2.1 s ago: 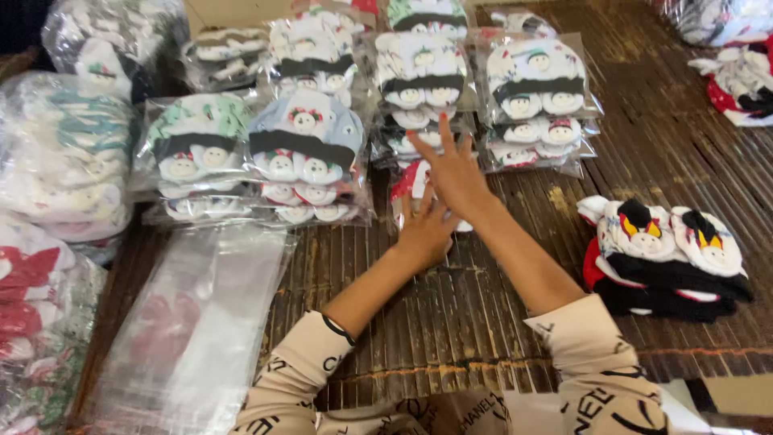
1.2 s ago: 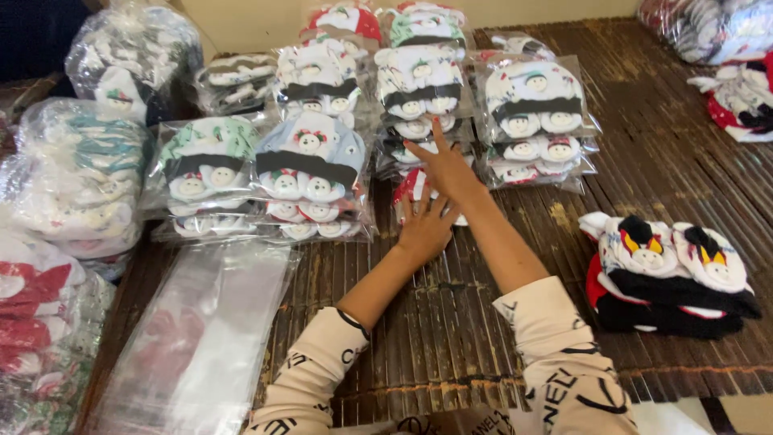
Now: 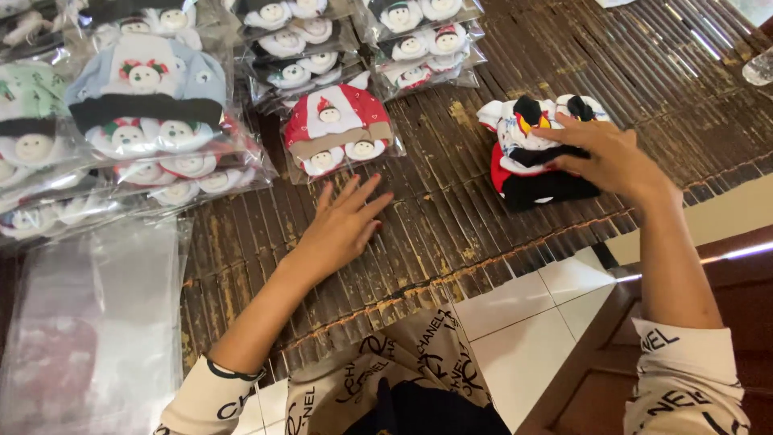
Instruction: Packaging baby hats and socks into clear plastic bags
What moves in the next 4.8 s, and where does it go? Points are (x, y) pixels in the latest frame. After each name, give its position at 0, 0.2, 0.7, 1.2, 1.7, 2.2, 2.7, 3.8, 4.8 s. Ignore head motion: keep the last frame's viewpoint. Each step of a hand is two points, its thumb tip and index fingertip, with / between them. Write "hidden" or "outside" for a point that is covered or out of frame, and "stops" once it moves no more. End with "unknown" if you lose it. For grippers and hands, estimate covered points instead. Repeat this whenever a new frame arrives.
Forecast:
white floral baby hat with black brim: (546, 135) (543, 130) (598, 46) (365, 255) (350, 258) (366, 251) (362, 254) (358, 237) (356, 244)
white baby sock with yellow-eared face: (528, 123) (525, 120) (439, 184) (340, 258) (319, 264) (324, 259) (321, 266) (355, 273) (345, 306)
white baby sock with yellow-eared face: (581, 111) (578, 105) (484, 166) (379, 235) (365, 240) (413, 170) (422, 196) stops
left hand: (374, 226)/(387, 194) (382, 242)/(398, 213) (390, 273)/(409, 243) (337, 268)/(315, 225) (303, 279)/(279, 238) (344, 296)/(342, 271) (298, 296)/(297, 290) (327, 263)/(327, 258) (320, 300)/(319, 296)
right hand: (556, 160)/(537, 131) (548, 164)/(536, 119) (633, 44)/(631, 5) (403, 249)/(392, 222) (382, 272)/(376, 233) (427, 204)/(416, 188) (350, 303)/(327, 272) (366, 277)/(361, 268) (357, 317)/(358, 318)

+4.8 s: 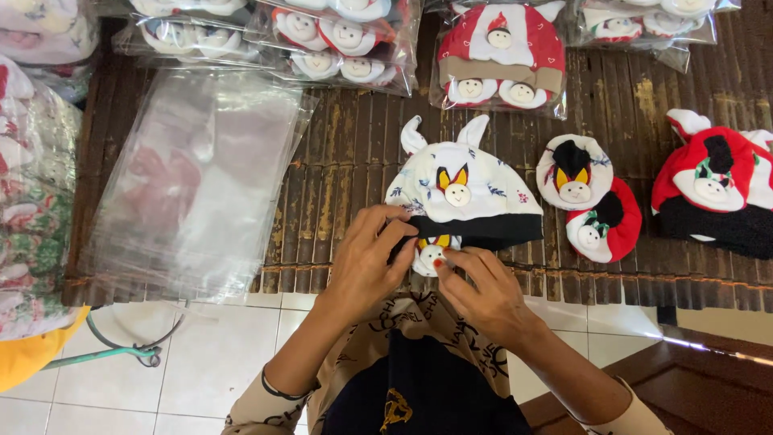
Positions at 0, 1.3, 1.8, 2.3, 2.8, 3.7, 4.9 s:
white baby sock with yellow-eared face: (432, 254) (446, 265) (446, 265) (446, 265) (437, 256) stops
white baby sock with yellow-eared face: (574, 172) (490, 249) (489, 247) (491, 248) (497, 249) stops
left hand: (412, 237)/(415, 233) (464, 205)/(464, 204) (472, 225)/(473, 224) (459, 227)/(473, 219) (420, 249)/(428, 239) (331, 235)/(337, 215) (441, 271)/(388, 170)
right hand: (437, 269)/(440, 271) (487, 290)/(477, 274) (503, 260)/(485, 238) (506, 269)/(492, 258) (444, 283)/(435, 271) (563, 249)/(567, 232) (436, 183)/(437, 174)

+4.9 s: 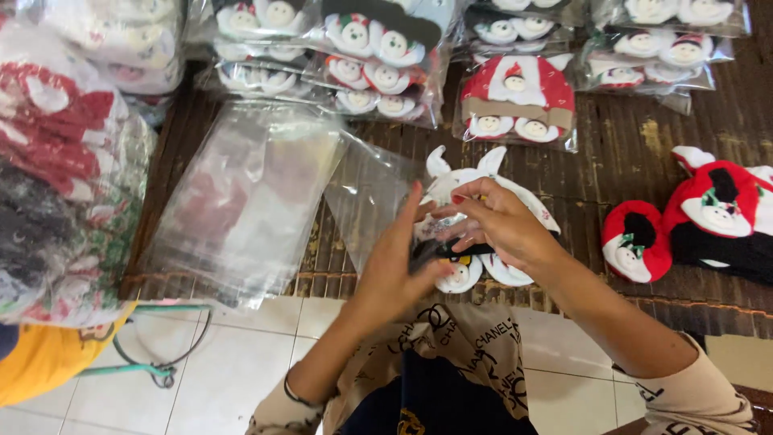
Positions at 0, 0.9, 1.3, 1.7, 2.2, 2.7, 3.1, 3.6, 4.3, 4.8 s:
white floral baby hat with black brim: (489, 215) (476, 216) (512, 224) (503, 218) (514, 224) (501, 224) (506, 221) (517, 220) (499, 252) (503, 252)
white baby sock with yellow-eared face: (458, 271) (449, 275) (511, 283) (514, 282) (510, 280) (510, 277) hidden hidden hidden hidden
white baby sock with yellow-eared face: (507, 269) (506, 272) (562, 254) hidden hidden hidden hidden hidden hidden hidden
clear plastic bag: (380, 199) (388, 170) (437, 202) (428, 195) (434, 191) (428, 185) (431, 189) (423, 189) (407, 200) (414, 192)
left hand: (457, 268)/(414, 182) (407, 223)/(403, 204) (495, 219)/(508, 205) (506, 230)/(512, 209) (495, 215)/(513, 194) (486, 199)/(505, 177) (490, 210)/(511, 188) (474, 210)/(500, 193) (465, 234)/(472, 218) (465, 219)/(493, 188)
right hand: (454, 199)/(455, 194) (496, 231)/(517, 220) (551, 217)/(568, 171) (490, 284)/(517, 230) (486, 291)/(506, 228) (513, 288)/(510, 234) (463, 271)/(500, 218) (528, 267)/(525, 229) (529, 288)/(522, 260) (536, 288)/(521, 250)

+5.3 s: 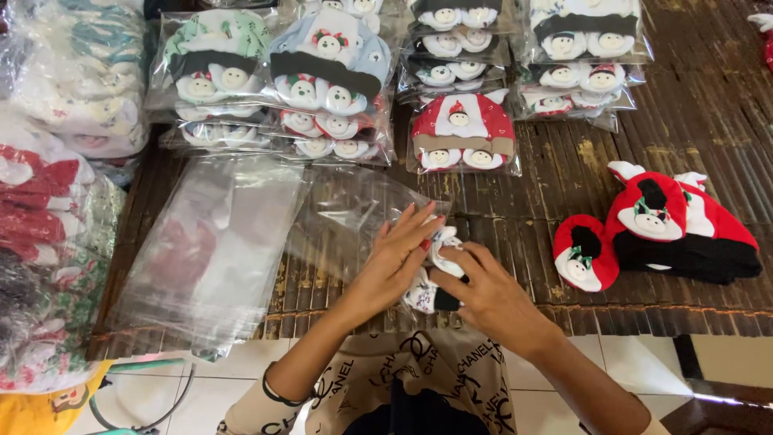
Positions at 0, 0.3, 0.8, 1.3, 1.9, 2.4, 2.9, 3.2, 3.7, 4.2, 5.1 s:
white floral baby hat with black brim: (435, 268) (429, 250) (422, 250) (426, 259) (424, 245) (435, 251) (432, 248) (423, 244) (428, 250) (430, 247) (411, 247)
white baby sock with yellow-eared face: hidden hidden hidden hidden (455, 278) (466, 292) (466, 295) (467, 297) (468, 300) (472, 287) (462, 281)
clear plastic bag: (366, 227) (368, 228) (373, 219) (362, 235) (365, 227) (388, 222) (386, 222) (385, 223) (393, 227) (396, 229) (388, 237)
left hand: (422, 250)/(443, 220) (427, 261)/(446, 228) (433, 279)/(456, 251) (433, 267)/(449, 237) (417, 277)/(399, 218) (412, 272)/(410, 262) (426, 276)/(430, 253) (417, 281)/(422, 256) (412, 275)/(426, 250) (455, 342)/(426, 270) (440, 264)/(445, 222)
right hand: (455, 298)/(435, 274) (439, 293)/(438, 268) (454, 290)/(448, 256) (439, 289)/(442, 258) (440, 255)/(465, 197) (462, 250)/(476, 212) (404, 271)/(403, 224) (416, 267)/(398, 211) (425, 266)/(405, 231) (481, 261)/(472, 215) (463, 252)/(477, 215)

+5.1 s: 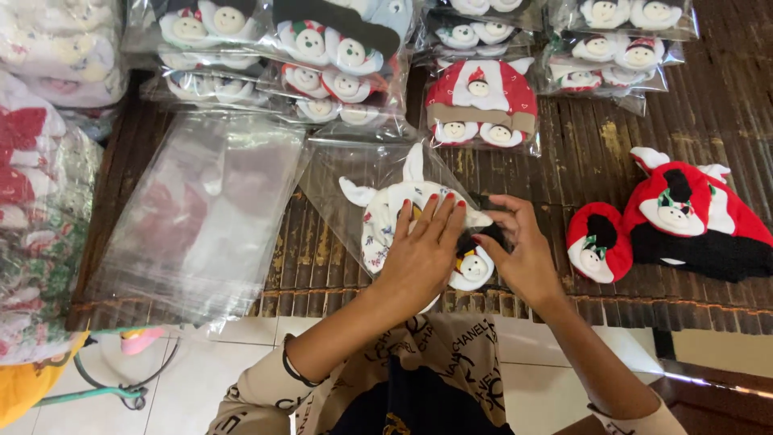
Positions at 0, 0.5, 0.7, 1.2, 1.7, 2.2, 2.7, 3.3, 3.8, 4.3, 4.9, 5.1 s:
white floral baby hat with black brim: (420, 227) (428, 235) (425, 234) (428, 238) (419, 237) (401, 224) (393, 208) (391, 228) (388, 213) stops
white baby sock with yellow-eared face: (426, 302) (429, 313) (429, 311) (427, 316) (414, 302) (401, 288) (388, 274) (390, 275) (393, 276) (392, 271) (377, 273) (378, 274)
white baby sock with yellow-eared face: (472, 267) (480, 280) (477, 275) hidden hidden hidden hidden hidden (432, 249) (434, 245) (424, 253) (426, 255)
clear plastic bag: (396, 215) (405, 218) (399, 221) (400, 215) (398, 210) (395, 215) (395, 218) (397, 240) (402, 241) (404, 240) (393, 237) (395, 241)
left hand: (451, 248)/(461, 204) (472, 248)/(481, 216) (466, 244)/(477, 210) (474, 257)/(484, 221) (475, 281)/(492, 234) (488, 252)/(497, 224) (485, 304)/(496, 244) (433, 319)/(436, 284) (386, 311)/(375, 271) (364, 298)/(318, 249) (331, 287)/(312, 241) (338, 292)/(306, 242)
right hand: (476, 236)/(494, 198) (487, 252)/(519, 207) (487, 251)/(511, 231) (428, 336)/(453, 265) (437, 332)/(443, 279) (426, 312)/(429, 253) (405, 308)/(408, 235) (399, 303)/(391, 251) (435, 327)/(423, 271) (474, 219)/(467, 236) (475, 237)/(470, 245) (476, 243)/(474, 256)

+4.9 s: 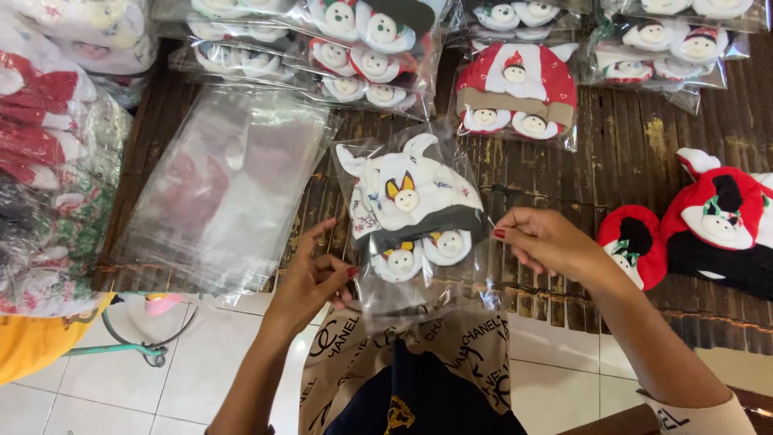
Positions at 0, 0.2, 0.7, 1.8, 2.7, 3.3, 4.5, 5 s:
white floral baby hat with black brim: (414, 198) (414, 200) (416, 187) (421, 182) (536, 79) (544, 62) (525, 67) (525, 67)
white baby sock with yellow-eared face: (397, 260) (398, 261) (397, 236) (398, 234) (508, 126) hidden (493, 117) (493, 117)
white baby sock with yellow-eared face: (447, 244) (449, 246) (452, 225) (448, 229) (550, 131) (557, 117) (545, 118) (545, 118)
clear plastic bag: (417, 225) (418, 229) (421, 214) (422, 194) (534, 88) (540, 73) (522, 78) (522, 78)
red baby hat with black brim: (722, 232) (722, 232) (722, 232) (722, 232) (722, 232) (722, 232) (740, 150) (441, 233)
red baby sock with white face: (723, 209) (723, 209) (723, 209) (723, 209) (723, 209) (723, 209) hidden (413, 230)
left hand: (350, 270)/(334, 222) (357, 275)/(328, 222) (348, 247)/(324, 196) (374, 219)/(348, 173) (480, 111)/(494, 81) (492, 124)/(542, 93) (475, 216)/(503, 207) (405, 237)/(387, 166)
right hand: (502, 232)/(496, 240) (503, 238)/(499, 252) (512, 230)/(506, 237) (479, 206)/(483, 192) (581, 120)/(594, 98) outside (714, 251)/(753, 190) (480, 236)/(480, 217)

